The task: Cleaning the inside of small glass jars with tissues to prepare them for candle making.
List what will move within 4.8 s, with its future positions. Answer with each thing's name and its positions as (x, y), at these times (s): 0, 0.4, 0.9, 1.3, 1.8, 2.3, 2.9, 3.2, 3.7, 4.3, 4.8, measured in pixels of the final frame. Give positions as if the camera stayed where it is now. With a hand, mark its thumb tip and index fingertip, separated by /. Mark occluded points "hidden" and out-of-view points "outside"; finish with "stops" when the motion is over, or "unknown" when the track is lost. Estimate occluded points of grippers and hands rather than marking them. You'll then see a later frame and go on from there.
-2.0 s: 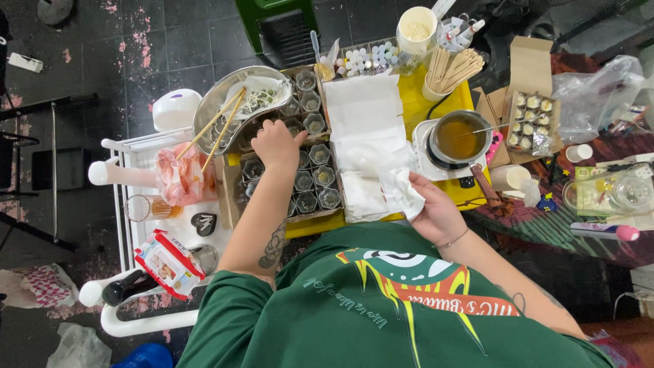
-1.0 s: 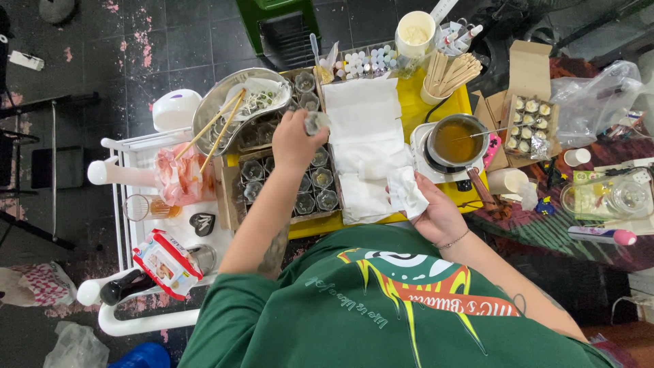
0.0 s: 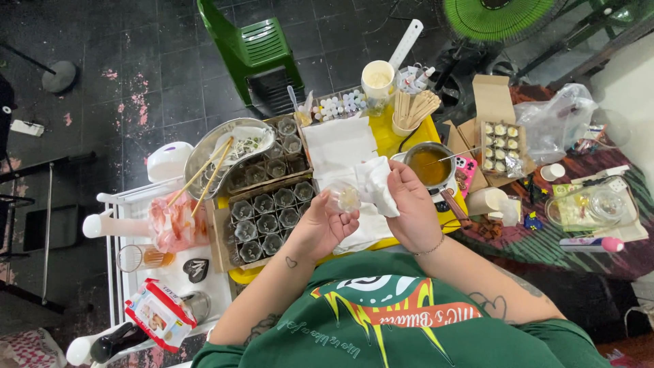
white tissue: (376, 184) (385, 195) (409, 236) (421, 239) (429, 242) (429, 240) (453, 217) (481, 209) (473, 203) (501, 194) (406, 189)
small hexagonal glass jar: (343, 198) (351, 193) (404, 167) (415, 172) (415, 172) (414, 168) (411, 167) (411, 168) (404, 166) (393, 181) (367, 201)
left hand: (325, 190)/(350, 192) (335, 190)/(351, 190) (398, 162)/(398, 170) (412, 158)/(413, 172) (409, 157)/(411, 170) (411, 157)/(409, 168) (408, 157)/(408, 167) (405, 157)/(410, 167) (397, 155)/(404, 166) (382, 167)/(396, 176) (353, 189)/(371, 191)
right hand: (396, 172)/(383, 163) (395, 188)/(387, 179) (403, 218)/(430, 176) (414, 204)/(441, 169) (411, 201)/(442, 160) (431, 204)/(447, 162) (452, 193)/(440, 168) (487, 196)/(454, 160) (481, 199)/(449, 164) (507, 177)/(502, 154) (413, 182)/(398, 174)

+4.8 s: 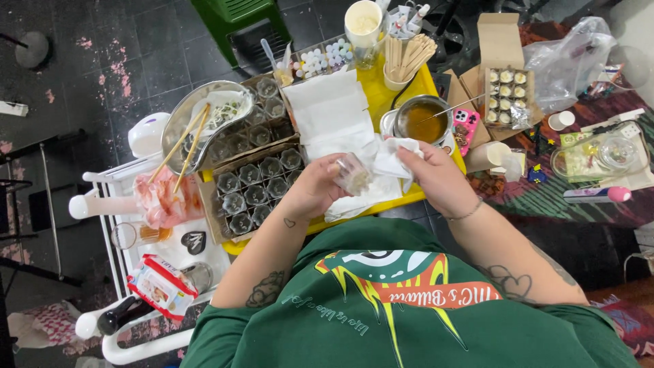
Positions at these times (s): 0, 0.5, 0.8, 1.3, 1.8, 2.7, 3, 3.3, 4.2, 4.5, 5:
white tissue: (394, 159) (362, 185) (363, 185) (378, 169) (354, 184) (362, 159) (357, 192) (352, 193) (364, 171) (367, 170) (344, 165)
small hexagonal glass jar: (353, 175) (338, 182) (335, 184) (334, 181) (334, 181) (337, 180) (331, 182) (337, 184) (346, 172) (346, 170) (339, 173)
left hand: (336, 163)/(357, 163) (344, 196)/(328, 169) (341, 196)/(324, 170) (334, 201)/(323, 170) (323, 184)/(330, 171) (319, 174)/(338, 173) (321, 172)/(337, 176) (328, 176)/(344, 182) (335, 167)/(347, 165) (329, 166)/(343, 163) (337, 166)/(345, 167)
right hand: (402, 152)/(387, 144) (366, 169)/(352, 175) (365, 180)/(355, 181) (389, 159)/(376, 152) (358, 172)/(342, 149) (392, 141)/(373, 129) (374, 167)/(347, 158) (365, 192)/(356, 183) (372, 171)/(368, 154) (374, 156)/(369, 141) (340, 165)/(339, 157)

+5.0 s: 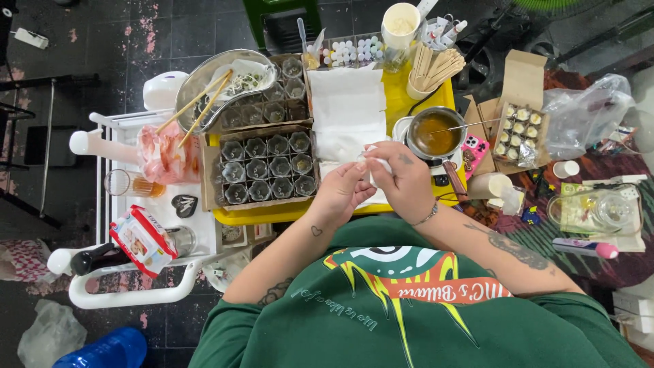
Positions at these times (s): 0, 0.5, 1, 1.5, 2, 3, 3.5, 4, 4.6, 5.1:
white tissue: (375, 164) (393, 168) (372, 196) (377, 173) (373, 177) (383, 175) (400, 185) (406, 183) (405, 184) (410, 182)
small hexagonal glass jar: (361, 172) (385, 172) (394, 187) (387, 167) (374, 162) (353, 159) (326, 108) (336, 113) stops
small hexagonal glass jar: (294, 89) (294, 89) (294, 89) (294, 89) (294, 89) (294, 89) (294, 89) hidden hidden (346, 68)
left hand: (360, 165)/(367, 167) (376, 187)/(362, 163) (384, 198)/(378, 171) (373, 182)/(365, 158) (362, 185)/(353, 158) (354, 183)/(343, 156) (328, 124)/(308, 117) (326, 107)/(307, 93) (327, 104)/(304, 96) (330, 100)/(308, 86)
right hand: (371, 163)/(372, 155) (415, 140)/(380, 137) (385, 163)/(376, 171) (396, 157)/(382, 154) (376, 163)/(372, 167) (391, 151)/(381, 160) (412, 173)/(400, 179) (419, 172)/(406, 179) (415, 174)/(404, 182) (424, 169)/(410, 174)

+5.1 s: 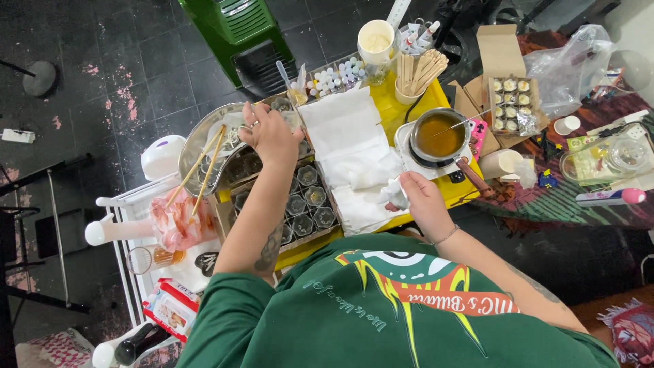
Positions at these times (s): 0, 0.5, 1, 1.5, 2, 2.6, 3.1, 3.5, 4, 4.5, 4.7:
white tissue: (394, 193) (376, 180) (376, 185) (373, 186) (384, 191) (368, 198) (390, 197) (387, 211) (374, 216) (375, 201) (397, 184)
small hexagonal glass jar: (291, 121) (347, 180) (355, 187) (358, 188) (378, 206) (357, 186) (346, 223) (354, 223) (357, 214) (347, 202) (337, 197)
left hand: (301, 132)/(277, 125) (348, 190)/(336, 171) (367, 199)/(349, 174) (367, 199)/(357, 177) (385, 220)/(370, 195) (361, 193)/(348, 170) (339, 242)/(356, 198) (355, 243)/(354, 201) (371, 229)/(356, 193) (334, 211)/(345, 184) (312, 195)/(350, 183)
right hand: (404, 178)/(392, 185) (391, 158)/(363, 159) (386, 173)/(368, 166) (382, 190)/(370, 169) (399, 175)/(370, 186) (375, 203)/(364, 189) (403, 195)/(394, 177) (398, 208)/(387, 184) (384, 221)/(375, 203) (394, 210)/(382, 204) (410, 192)/(408, 171)

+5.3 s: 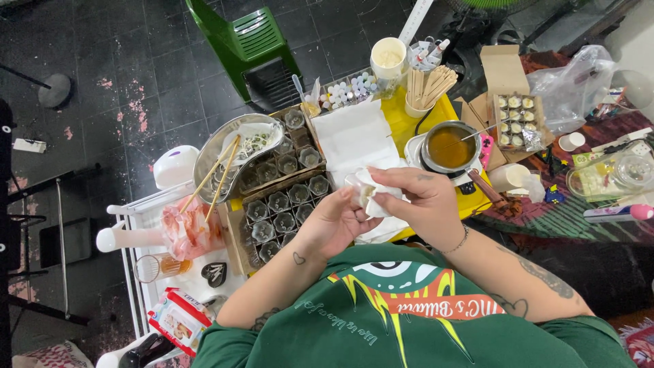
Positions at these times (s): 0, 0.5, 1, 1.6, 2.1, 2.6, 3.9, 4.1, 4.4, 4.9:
white tissue: (380, 194) (389, 192) (385, 192) (380, 208) (401, 207) (398, 208) (386, 181) (386, 191) (381, 201) (398, 207)
small hexagonal glass jar: (360, 190) (363, 194) (360, 188) (366, 203) (299, 129) (304, 134) stops
small hexagonal glass jar: (294, 120) (294, 120) (294, 120) (294, 120) (294, 120) (296, 108) (348, 191) (353, 200) (365, 202) (394, 218)
left hand: (347, 187)/(370, 186) (343, 189)/(371, 192) (343, 186)/(366, 182) (361, 216)/(364, 195) (307, 143)/(292, 126) (304, 126)/(288, 117) (337, 193)/(348, 184) (339, 198)/(359, 190) (364, 205)/(369, 192) (396, 231)/(391, 200)
right hand: (381, 202)/(376, 176) (400, 194)/(387, 180) (389, 190)/(385, 161) (388, 202)/(379, 193) (411, 195)/(397, 195) (408, 199)/(391, 199) (400, 176)/(386, 170) (398, 184)/(382, 170) (385, 210)/(376, 191) (401, 184)/(388, 194)

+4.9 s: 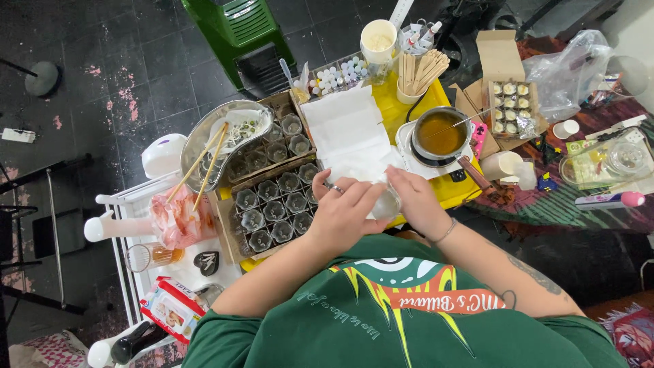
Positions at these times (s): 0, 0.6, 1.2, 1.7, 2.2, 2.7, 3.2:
white tissue: (389, 194) (382, 194) (373, 201) (378, 184) (379, 184) (383, 173) (376, 189)
small hexagonal glass jar: (382, 202) (367, 188) (351, 168) (281, 94) (291, 97) stops
left hand: (386, 218)/(381, 186) (374, 200)/(364, 171) (358, 184)/(346, 153) (289, 109)/(273, 94) (296, 110)/(279, 108) (369, 182)/(368, 161) (377, 205)/(374, 200)
right hand: (392, 172)/(379, 182) (393, 173)/(373, 178) (380, 199)/(371, 199) (387, 193)/(389, 179) (383, 189)/(379, 179) (391, 170)/(385, 160) (380, 188)/(374, 187)

